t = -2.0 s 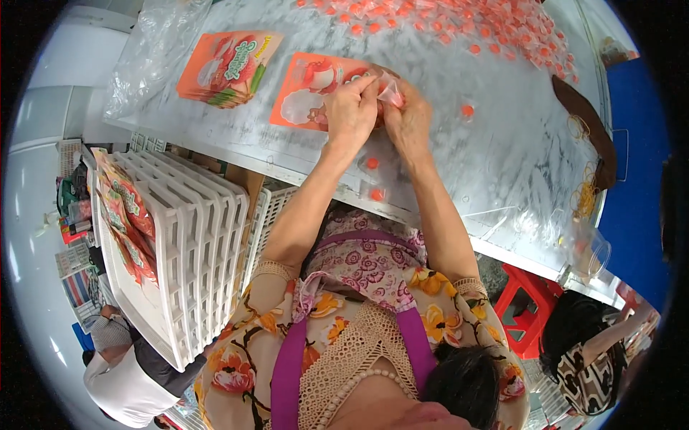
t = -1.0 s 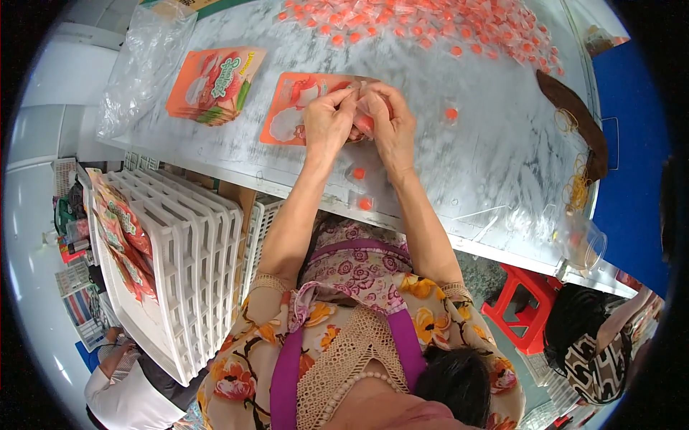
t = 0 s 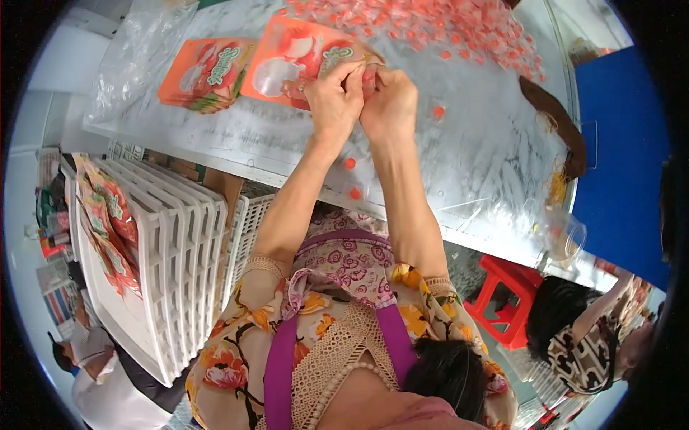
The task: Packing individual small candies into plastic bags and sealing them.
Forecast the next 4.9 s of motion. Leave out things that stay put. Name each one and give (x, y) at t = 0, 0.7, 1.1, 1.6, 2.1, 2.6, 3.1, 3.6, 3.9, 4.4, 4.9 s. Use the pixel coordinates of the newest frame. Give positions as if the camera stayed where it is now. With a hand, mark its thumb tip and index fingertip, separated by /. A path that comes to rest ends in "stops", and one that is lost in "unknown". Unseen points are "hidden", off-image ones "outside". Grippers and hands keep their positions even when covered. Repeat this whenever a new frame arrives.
orange candy pouch: (306, 63) (355, 49) (332, 72) (342, 77) (384, 91) (403, 65) (387, 87) (368, 105) (355, 104) (357, 104) (369, 94)
wrapped red candy: (350, 163) (350, 163) (350, 163) (329, 168) hidden hidden hidden hidden hidden hidden hidden
wrapped red candy: (355, 193) (355, 193) (341, 191) (323, 189) hidden hidden hidden hidden hidden hidden hidden
wrapped red candy: hidden (389, 146) (389, 146) (398, 122) (414, 82) hidden hidden hidden hidden hidden hidden
left hand: (362, 68)/(363, 62) (314, 35)/(323, 36) (288, 55)/(302, 57) (292, 53)/(303, 49) (332, 68)/(344, 69) (341, 49)/(351, 46) (303, 63)/(313, 54) (310, 82)/(316, 62) (280, 74)/(284, 53) (283, 95)/(286, 93) (292, 128)/(284, 113)
right hand: (379, 70)/(373, 59) (433, 98)/(441, 78) (342, 191)/(346, 150) (330, 195)/(318, 174) (405, 37)/(397, 35) (432, 23)/(434, 8) (368, 214)/(363, 201) (357, 132)/(393, 69) (353, 131)/(360, 106) (378, 91)/(377, 87) (352, 93)/(352, 75)

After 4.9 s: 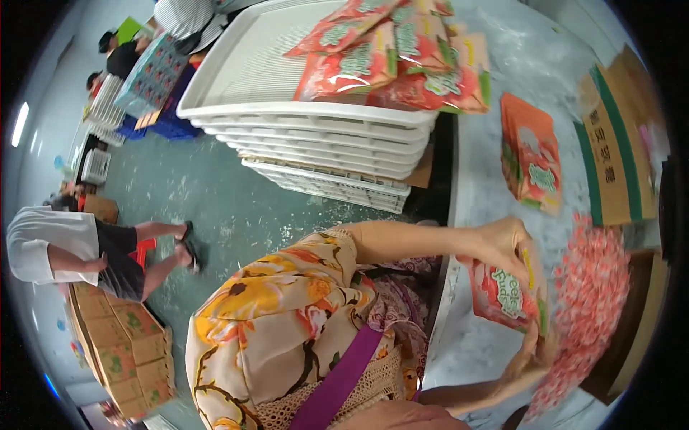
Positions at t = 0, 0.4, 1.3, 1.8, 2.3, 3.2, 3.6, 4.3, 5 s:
orange candy pouch: (508, 290) (504, 277) (438, 257) (285, 81) (385, 102) stops
handful of wrapped red candies: hidden hidden hidden (557, 336) (497, 342) (485, 340) (466, 373) (478, 352) (463, 360)
left hand: (523, 290)/(531, 280) (506, 277)/(512, 263) (452, 242)/(453, 223) (236, 28)/(237, 25) (263, 36)/(271, 28) (333, 28)/(337, 14) (486, 272)/(500, 274) (500, 322)/(512, 321) (515, 318)/(526, 320)
right hand: (539, 325)/(549, 321) (519, 284)/(529, 284) (476, 290)/(494, 296) (565, 337)/(570, 335) (524, 354)/(529, 347) (482, 361)/(501, 360) (479, 380)/(494, 378) (486, 358)/(496, 353) (482, 398)/(488, 392)

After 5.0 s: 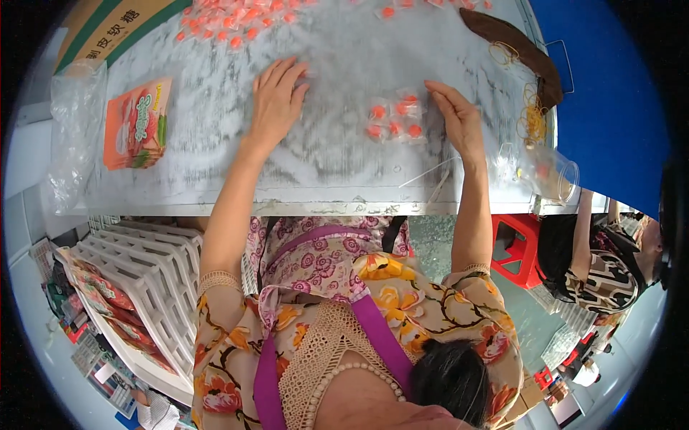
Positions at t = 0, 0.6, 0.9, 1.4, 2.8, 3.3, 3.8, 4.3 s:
handful of wrapped red candies: (395, 118) (395, 118) (395, 118) (395, 118) (395, 118) (395, 118) (334, 122) (344, 138)
left hand: (306, 87)/(306, 67) (241, 47)/(243, 31) (254, 48)/(256, 34) (266, 86)/(261, 54) (246, 49)/(250, 26) (232, 59)/(242, 36) (280, 114)/(269, 86) (339, 111)/(334, 93)
right hand: (438, 96)/(429, 86) (309, 32)/(293, 22) (306, 21)/(288, 12) (315, 42)/(296, 33) (305, 32)/(289, 17) (289, 32)/(267, 25) (368, 133)/(375, 76) (324, 177)/(335, 92)

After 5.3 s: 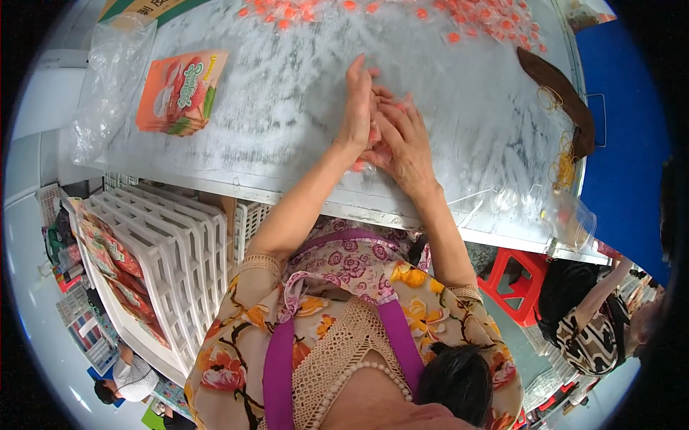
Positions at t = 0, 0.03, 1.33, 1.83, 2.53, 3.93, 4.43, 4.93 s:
orange candy pouch: (181, 89) (181, 89) (181, 89) (175, 92) (279, 82) (254, 96) (260, 85) (273, 62)
handful of wrapped red candies: (376, 131) (375, 132) (378, 142) (399, 120) (335, 129) (321, 105) (351, 109) (343, 86)
left hand: (373, 79)/(371, 65) (367, 75)/(367, 64) (324, 75)/(325, 62) (210, 96)/(202, 89) (311, 117)/(291, 120) (303, 84)/(307, 80) (313, 84)/(317, 75) (324, 80)/(328, 70)
right hand: (365, 156)/(378, 103) (365, 156)/(375, 106) (374, 154)/(358, 131) (391, 128)/(386, 109) (329, 140)/(321, 112) (314, 101)/(315, 84) (335, 74)/(329, 83) (332, 82)/(322, 86)

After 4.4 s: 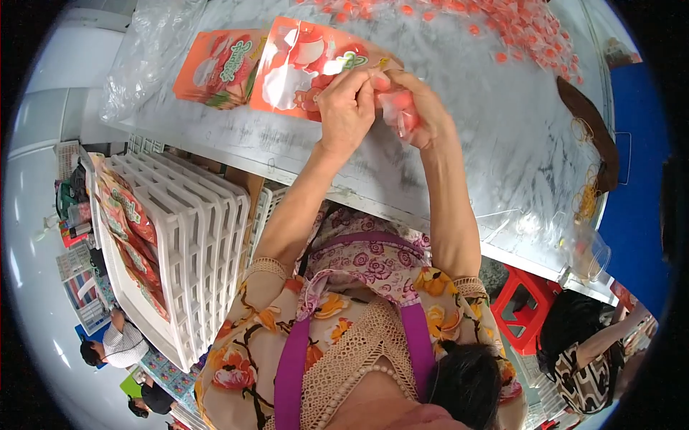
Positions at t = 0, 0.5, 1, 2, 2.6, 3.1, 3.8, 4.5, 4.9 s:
orange candy pouch: (318, 68) (334, 48) (345, 58) (353, 55) (268, 66) (309, 125) (302, 107) (298, 131) (287, 143)
handful of wrapped red candies: (398, 110) (394, 87) (395, 107) hidden hidden hidden hidden hidden hidden
wrapped red candy: hidden hidden (379, 165) (379, 165) (379, 165) (438, 87) hidden hidden hidden
left hand: (370, 77)/(375, 69) (382, 75)/(387, 66) (379, 76)/(386, 68) (373, 46)/(381, 39) (242, 20)/(253, 12) (303, 87)/(313, 65) (284, 78)/(287, 49) (275, 106)/(281, 103) (284, 122)/(279, 107)
right hand: (391, 72)/(384, 80) (386, 79)/(376, 81) (405, 78)/(387, 76) (373, 57)/(368, 55) (355, 130)/(353, 92) (437, 72)/(429, 79) (363, 99)/(387, 38) (368, 95)/(370, 92) (360, 102)/(361, 103)

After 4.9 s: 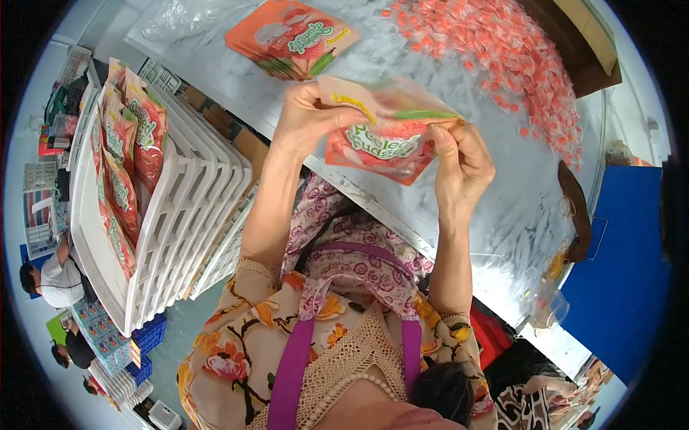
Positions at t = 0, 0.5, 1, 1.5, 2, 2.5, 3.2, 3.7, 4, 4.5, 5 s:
orange candy pouch: (381, 134) (388, 151) (397, 157) (336, 162) (168, 252) (72, 190) hidden hidden hidden hidden hidden
handful of wrapped red candies: hidden hidden hidden hidden hidden hidden (540, 126) (482, 151) (477, 148) (458, 180) (458, 195)
left hand: (360, 115)/(361, 100) (387, 137)/(387, 125) (395, 145)/(399, 133) (322, 171)/(309, 153) (151, 276)/(143, 261) (49, 188)/(51, 184) (246, 110)/(268, 83) (445, 155)/(466, 134) (430, 113)/(448, 92) (440, 182)/(457, 161) (435, 190)/(457, 168)
right hand: (438, 128)/(435, 129) (413, 152)/(426, 135) (415, 151)/(446, 148) (385, 161)/(417, 140) (212, 230)/(226, 210) (373, 168)/(360, 143) (537, 132)/(544, 126) (525, 165)/(519, 154) (499, 157)/(499, 141) (476, 180)/(470, 165) (491, 202)/(489, 187)

